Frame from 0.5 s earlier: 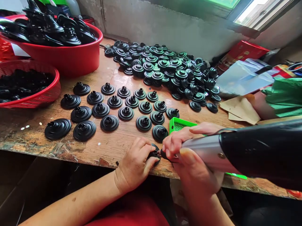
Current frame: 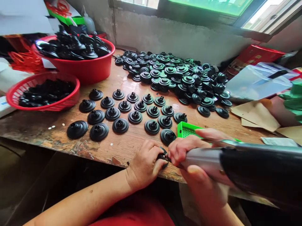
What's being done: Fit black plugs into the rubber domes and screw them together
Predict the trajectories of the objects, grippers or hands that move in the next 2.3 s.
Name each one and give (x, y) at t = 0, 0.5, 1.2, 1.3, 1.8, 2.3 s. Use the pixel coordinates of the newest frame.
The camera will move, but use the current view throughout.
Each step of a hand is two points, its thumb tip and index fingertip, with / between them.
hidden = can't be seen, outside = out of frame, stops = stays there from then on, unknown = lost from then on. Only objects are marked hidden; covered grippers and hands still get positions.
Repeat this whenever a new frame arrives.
electric screwdriver: hidden (279, 185) outside outside outside (277, 183)
black rubber dome with plug: (99, 131) (99, 132) (156, 156) (158, 158) (159, 159) (160, 160)
left hand: (164, 158)/(166, 158) (93, 142)/(92, 131) (158, 157)/(161, 153) (160, 159)/(163, 154) (163, 160)/(165, 156) (164, 160)/(163, 156)

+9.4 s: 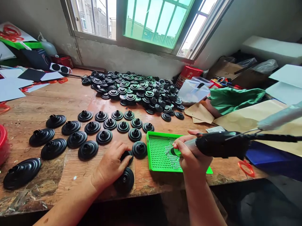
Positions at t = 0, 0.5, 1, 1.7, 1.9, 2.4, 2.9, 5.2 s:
electric screwdriver: (212, 145) (214, 147) (208, 147) (250, 168) (253, 179) (231, 179) (184, 135) (173, 137)
left hand: (130, 154)/(131, 153) (136, 157)/(137, 152) (176, 183)/(170, 156) (159, 167)/(159, 157) (151, 165)/(152, 168) (139, 168)/(142, 170) (128, 155)/(129, 151) (128, 157)/(128, 153)
right hand: (178, 139)/(188, 135) (178, 141)/(189, 135) (178, 145)/(190, 136) (204, 169)/(222, 148) (206, 192)/(218, 157) (173, 209)/(189, 165) (130, 144)/(142, 127) (133, 140)/(143, 125)

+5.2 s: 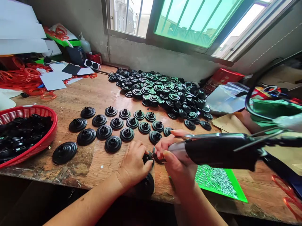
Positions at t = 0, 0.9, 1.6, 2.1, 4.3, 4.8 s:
electric screwdriver: (205, 151) (256, 164) (260, 168) (285, 172) (217, 147) (253, 148)
black rubber dome with plug: (159, 156) (163, 152) (161, 152) (161, 152) (160, 152) (161, 156)
left hand: (149, 158)/(149, 155) (162, 154)/(165, 151) (160, 154)/(163, 151) (160, 155)/(163, 151) (160, 155)/(162, 153) (158, 141)/(164, 137)
right hand: (171, 149)/(182, 134) (210, 147)/(226, 144) (210, 149)/(229, 146) (223, 152)/(248, 145) (177, 141)/(187, 132) (206, 135)/(220, 132)

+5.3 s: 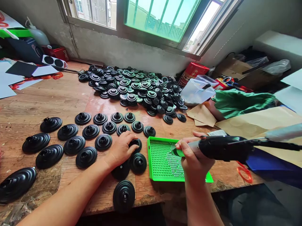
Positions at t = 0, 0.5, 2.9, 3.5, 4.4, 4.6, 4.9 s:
electric screwdriver: (215, 148) (215, 151) hidden (178, 111) (180, 103) (186, 124) (234, 180)
black rubber dome with plug: (135, 146) (135, 145) (138, 147) (140, 148) stops
left hand: (136, 144)/(139, 140) (135, 146)/(138, 140) (138, 146)/(142, 142) (137, 143)/(141, 135) (138, 143)/(140, 136) (141, 145)/(144, 141) (140, 147)/(140, 147)

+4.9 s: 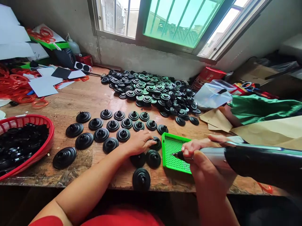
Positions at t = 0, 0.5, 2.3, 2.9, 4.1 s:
electric screwdriver: (241, 160) (236, 180) (257, 173) (166, 115) (159, 116)
black rubber dome with plug: (141, 180) (142, 173) (136, 173) stops
black rubber dome with plug: (155, 144) (150, 153) stops
black rubber dome with plug: (123, 135) (123, 135) (124, 134) (135, 137) (135, 138)
left hand: (156, 142)/(155, 142) (144, 178)/(146, 156) (129, 139)/(128, 130) (134, 137)/(134, 134) (134, 137)/(135, 134)
right hand: (191, 148)/(211, 137) (185, 165)/(200, 155) (207, 154)/(228, 147) (142, 118)/(150, 109) (137, 119)/(141, 120)

